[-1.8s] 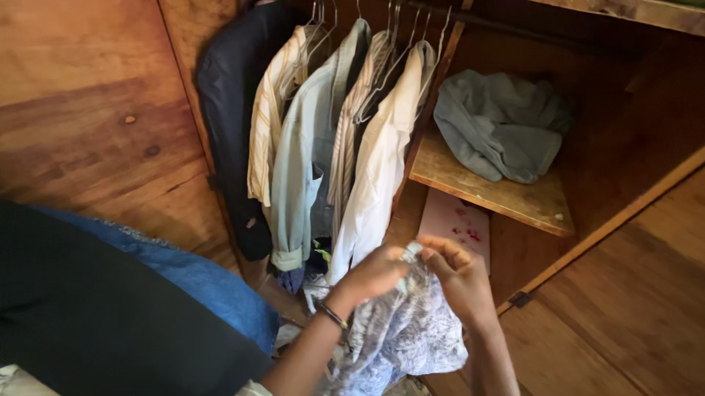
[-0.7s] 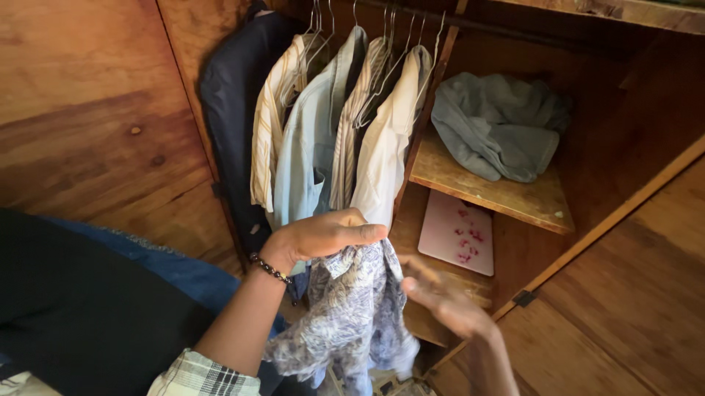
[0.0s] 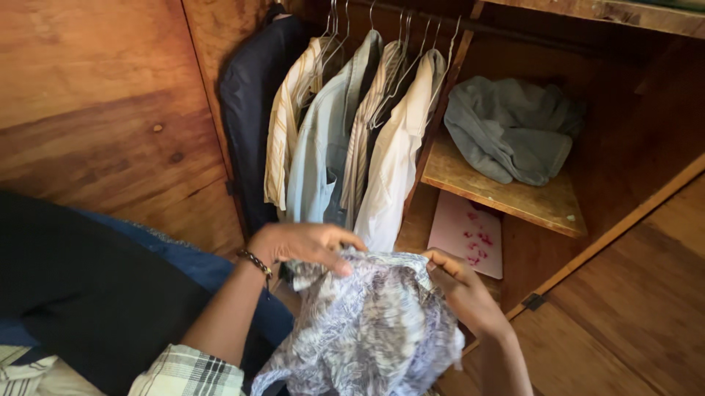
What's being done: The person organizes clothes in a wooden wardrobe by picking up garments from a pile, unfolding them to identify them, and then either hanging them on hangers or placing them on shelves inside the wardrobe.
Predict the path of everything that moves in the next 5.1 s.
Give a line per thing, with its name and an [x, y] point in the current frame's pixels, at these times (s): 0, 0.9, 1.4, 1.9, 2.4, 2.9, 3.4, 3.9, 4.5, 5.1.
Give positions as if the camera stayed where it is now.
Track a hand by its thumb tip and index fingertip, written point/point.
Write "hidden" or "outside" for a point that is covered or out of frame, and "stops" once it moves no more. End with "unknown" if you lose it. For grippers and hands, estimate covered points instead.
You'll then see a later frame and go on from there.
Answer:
blue-and-white patterned shirt: [369, 328] [390, 336] [384, 330] [384, 295] [379, 278] [391, 289] [360, 304] [402, 310] [414, 296] [412, 280]
left hand: [353, 269]/[365, 251] [412, 290]/[403, 293] [406, 273]/[404, 277] [396, 211]/[388, 209] [365, 194]/[360, 198] [385, 215]/[366, 218] [397, 244]/[405, 238] [394, 277]/[380, 282] [414, 241]/[430, 207] [389, 207]/[390, 206]
right hand: [428, 268]/[416, 273] [465, 299]/[440, 290] [455, 272]/[445, 275] [462, 267]/[460, 246] [507, 255]/[493, 254] [505, 274]/[504, 279] [399, 256]/[401, 256] [459, 214]/[448, 221] [425, 326]/[435, 293] [505, 262]/[501, 269]

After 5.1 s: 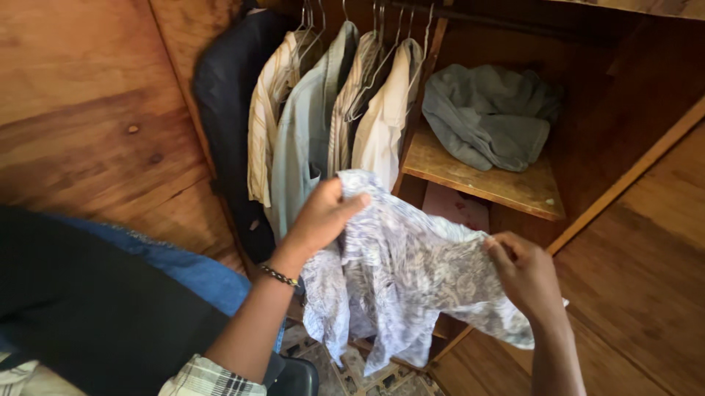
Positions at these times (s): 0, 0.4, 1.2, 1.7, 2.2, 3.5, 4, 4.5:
blue-and-white patterned shirt: [397, 270] [384, 291] [408, 306] [410, 297] [398, 301] [297, 266] outside outside
left hand: [368, 197]/[370, 197] [389, 228]/[404, 205] [369, 249]/[375, 252] [397, 251]/[374, 249] [408, 244]/[401, 267] [312, 312]/[303, 272] outside outside
right hand: [489, 246]/[486, 253] [400, 237]/[403, 221] [450, 242]/[449, 236] [471, 240]/[470, 247] [404, 271]/[405, 242] [313, 340]/[319, 304] [235, 262]/[238, 247] [91, 242]/[87, 214]

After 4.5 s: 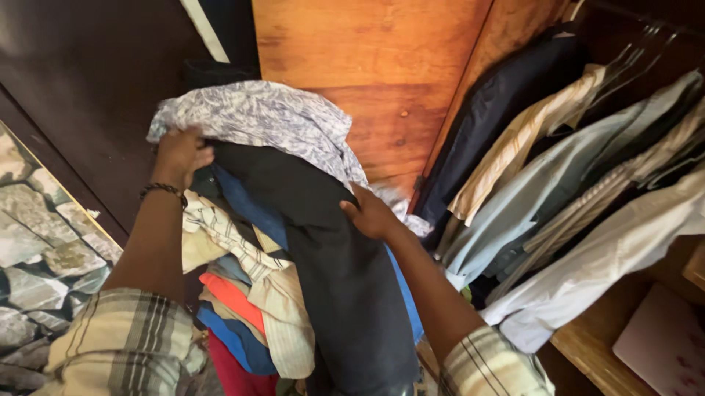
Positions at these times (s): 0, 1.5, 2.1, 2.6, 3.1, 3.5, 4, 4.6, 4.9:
blue-and-white patterned shirt: [275, 119] [412, 192] stops
left hand: [197, 120]/[198, 127] [505, 332]/[508, 329] [614, 389]/[618, 381] outside/[637, 389] outside outside outside outside/[559, 389] [555, 394]/[540, 364]
right hand: [341, 202]/[345, 179] [535, 373]/[525, 352] outside outside outside outside outside outside outside

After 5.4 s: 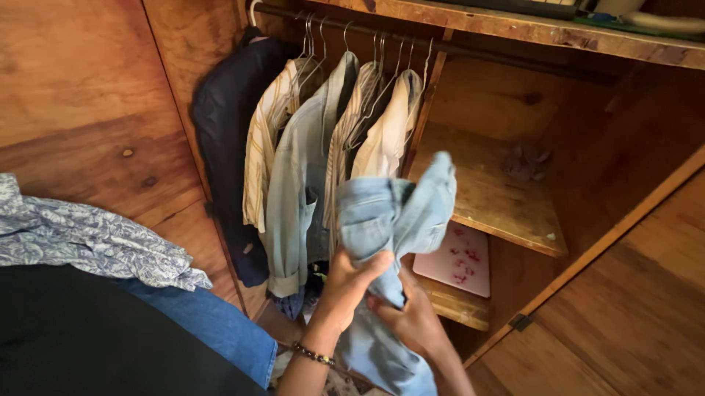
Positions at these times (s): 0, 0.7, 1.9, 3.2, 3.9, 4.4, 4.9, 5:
light blue jeans: [391, 247] [390, 301] [387, 297] [424, 254] [420, 310] [420, 313] [402, 301] [392, 296]
left hand: [386, 258]/[380, 235] [359, 285]/[368, 271] [280, 233]/[290, 221] [447, 327]/[440, 286] [389, 314]/[396, 277] [396, 328]/[398, 292] [376, 308]/[377, 285] [364, 291]/[365, 278]
right hand: [377, 302]/[383, 268] [419, 255]/[443, 232] [507, 242]/[501, 240] [483, 254]/[461, 245] [509, 262]/[488, 247] [494, 259]/[485, 242] [467, 243]/[459, 239] [449, 247]/[446, 239]

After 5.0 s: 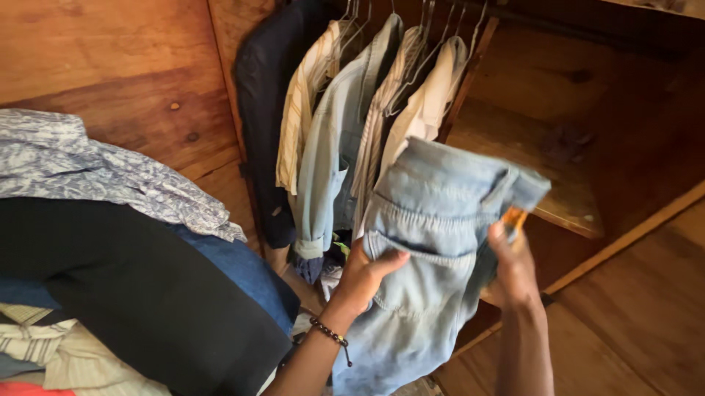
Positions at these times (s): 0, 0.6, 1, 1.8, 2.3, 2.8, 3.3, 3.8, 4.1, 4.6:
light blue jeans: [424, 270] [367, 237] [346, 250] [192, 222] outside outside [6, 211] [25, 218] [16, 217] [15, 206]
left hand: [407, 256]/[407, 244] [339, 234]/[342, 225] [326, 264]/[329, 255] [137, 289]/[136, 269] outside outside outside outside outside outside
right hand: [496, 223]/[489, 217] [389, 270]/[402, 245] [356, 319]/[362, 265] [301, 263]/[307, 240] [60, 164]/[63, 111] [66, 212]/[83, 162] [82, 223]/[93, 184] [99, 222]/[100, 197] [96, 224]/[96, 193] [126, 223]/[136, 197]

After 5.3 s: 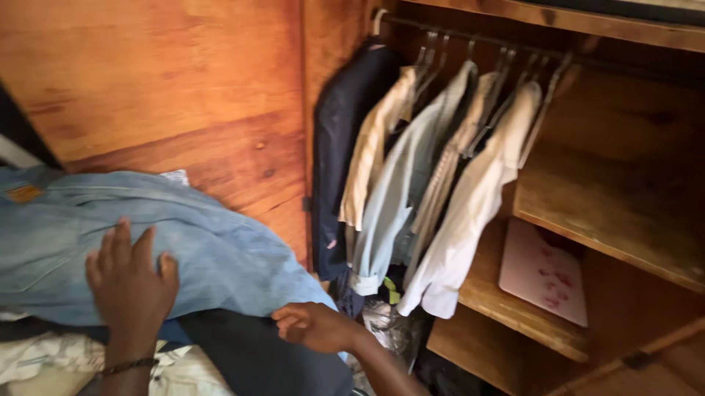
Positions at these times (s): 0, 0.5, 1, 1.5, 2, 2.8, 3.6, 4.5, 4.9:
light blue jeans: [143, 247] [225, 262] stops
white wire hanger: [545, 105] [545, 105] [545, 105] [545, 105] [545, 105] [545, 119] [542, 114] [597, 233] [631, 240]
left hand: [165, 255]/[150, 233] [202, 305]/[189, 287] [357, 302]/[357, 287] [472, 310]/[482, 315] [470, 329]/[472, 331] [416, 323]/[418, 325] [441, 330]/[441, 333] [542, 315]/[545, 316] [492, 319]/[497, 324]
right hand: [283, 333]/[276, 318] [379, 331]/[370, 321] [472, 323]/[458, 309] [537, 328]/[520, 316] [551, 228]/[542, 214] [544, 153]/[529, 166] [546, 151]/[529, 172] [651, 346]/[624, 356] [688, 321]/[666, 329]

